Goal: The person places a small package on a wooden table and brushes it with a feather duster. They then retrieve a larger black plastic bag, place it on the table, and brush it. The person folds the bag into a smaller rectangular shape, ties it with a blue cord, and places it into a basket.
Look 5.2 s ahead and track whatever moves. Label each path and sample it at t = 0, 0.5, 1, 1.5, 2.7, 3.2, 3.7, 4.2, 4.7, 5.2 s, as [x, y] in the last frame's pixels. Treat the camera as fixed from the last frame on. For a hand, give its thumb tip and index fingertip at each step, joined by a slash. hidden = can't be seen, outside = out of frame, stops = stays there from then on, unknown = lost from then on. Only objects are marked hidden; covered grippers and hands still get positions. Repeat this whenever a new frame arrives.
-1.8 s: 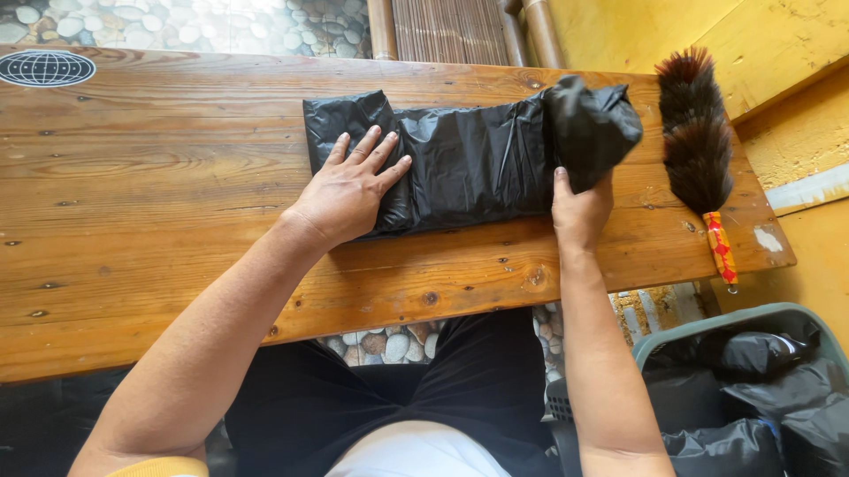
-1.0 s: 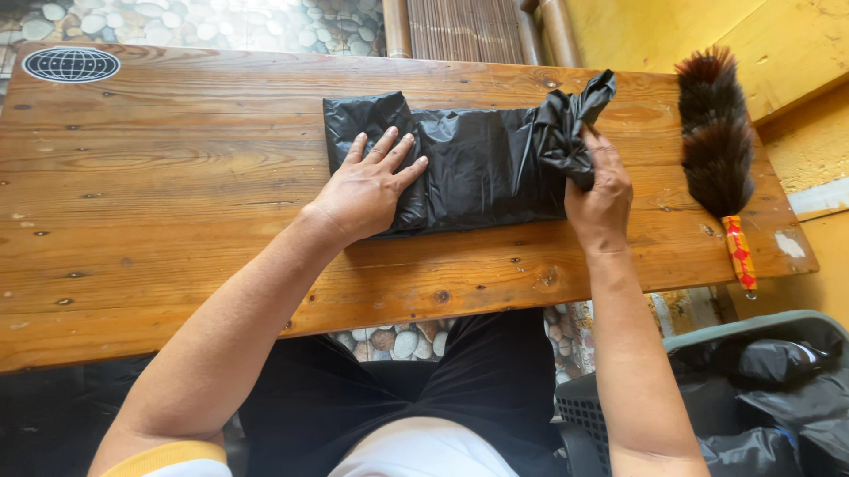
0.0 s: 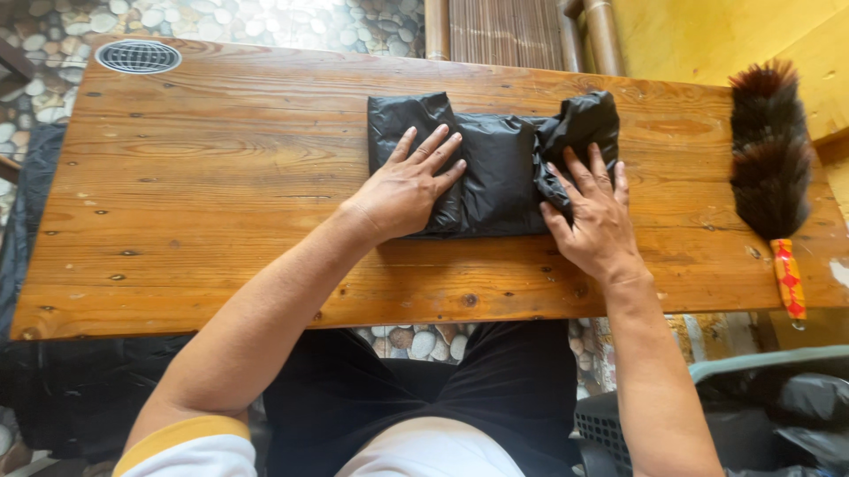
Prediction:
folded black plastic sheet: [494, 172] [492, 173] [492, 166] [489, 156] [486, 154] [470, 157] [444, 146] [434, 146] [435, 149] [448, 166]
left hand: [419, 197]/[463, 166] [465, 199]/[478, 169] [473, 202]/[520, 182] [476, 202]/[532, 184] [474, 193]/[484, 146] [448, 194]/[459, 178] [419, 193]/[394, 131] [439, 145]/[395, 121] [427, 149]/[387, 116] [440, 176]/[384, 122]
right hand: [542, 205]/[545, 164] [539, 198]/[531, 173] [557, 192]/[548, 174] [536, 203]/[527, 191] [527, 194]/[558, 178] [530, 200]/[550, 150] [485, 201]/[443, 159] [465, 207]/[427, 165] [422, 244]/[441, 186] [484, 198]/[513, 161]

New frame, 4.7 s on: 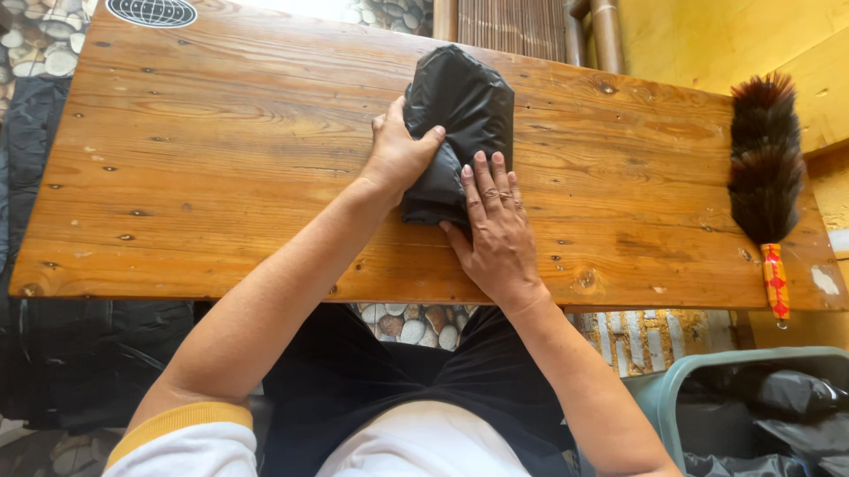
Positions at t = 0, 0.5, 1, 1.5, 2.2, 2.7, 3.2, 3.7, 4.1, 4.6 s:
folded black plastic sheet: [458, 133] [468, 151] [504, 144] [540, 136] [531, 165] [535, 158] [517, 177] [409, 185] [261, 195] [186, 189]
left hand: [446, 134]/[407, 97] [461, 160]/[409, 101] [483, 160]/[442, 124] [506, 180]/[479, 128] [518, 193]/[504, 127] [507, 185]/[494, 98] [496, 169]/[475, 133] [340, 159]/[339, 149] [167, 219]/[147, 182] outside
right hand: [440, 226]/[466, 169] [501, 185]/[531, 151] [516, 188]/[537, 150] [561, 176]/[650, 52] [525, 194]/[555, 70] [558, 187]/[583, 150] [512, 161]/[545, 113] [378, 147]/[394, 117] [176, 157]/[197, 96] [62, 159]/[125, 141]

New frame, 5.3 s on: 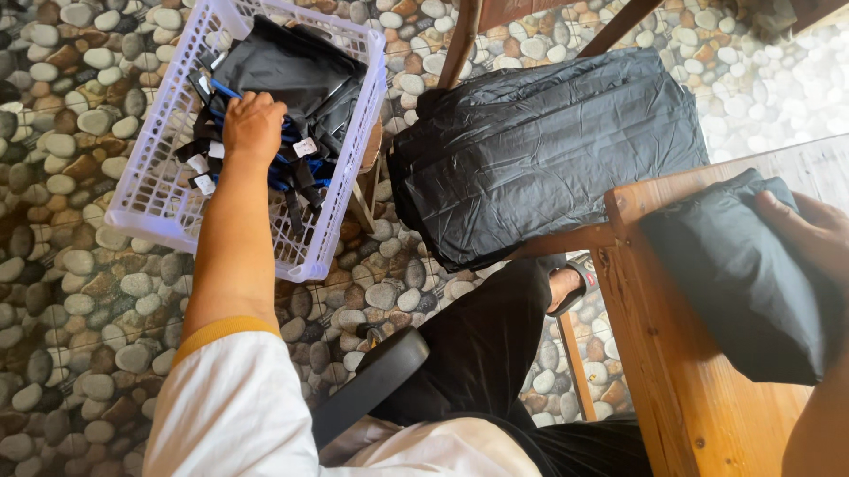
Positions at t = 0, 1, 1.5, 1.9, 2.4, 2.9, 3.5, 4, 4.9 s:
folded black plastic sheet: [746, 276] [757, 297] outside outside outside outside outside outside outside
black pouch with blue zipper: [281, 77] [353, 113] [717, 248] [824, 409] outside outside outside outside outside
left hand: [268, 119]/[283, 113] [365, 54]/[372, 17] [841, 197]/[848, 159] outside outside outside outside outside outside
right hand: [760, 192]/[758, 216] [804, 221]/[796, 245] outside outside outside outside outside outside outside

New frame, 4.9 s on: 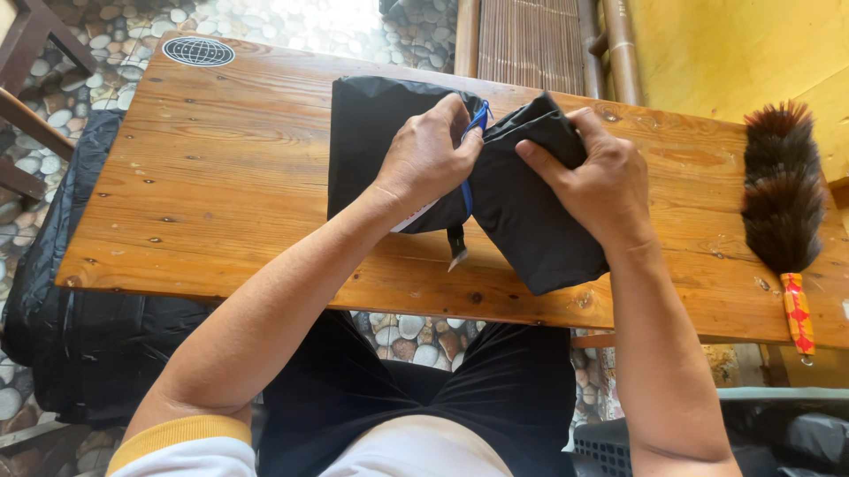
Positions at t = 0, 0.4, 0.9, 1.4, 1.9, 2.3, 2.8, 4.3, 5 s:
folded black plastic sheet: [537, 199] [535, 194] [501, 215] [492, 211] [489, 217] [490, 221] [498, 203] [496, 214] [508, 224]
black pouch with blue zipper: [395, 148] [394, 117] [360, 146] [350, 143] [351, 134] [358, 114] [429, 66] [521, 87] [517, 98]
left hand: [477, 131]/[464, 135] [470, 148]/[466, 137] [435, 156]/[427, 133] [426, 138]/[430, 137] [439, 145]/[436, 153] [465, 157]/[460, 141] [455, 140]/[422, 130] [488, 184]/[472, 141] [488, 205]/[479, 165]
right hand: [522, 144]/[553, 137] [505, 152]/[547, 131] [454, 191]/[488, 166] [444, 193]/[469, 168] [445, 191]/[464, 148] [462, 162]/[453, 114] [507, 140]/[533, 104] [535, 208]/[568, 154] [575, 187]/[593, 148]

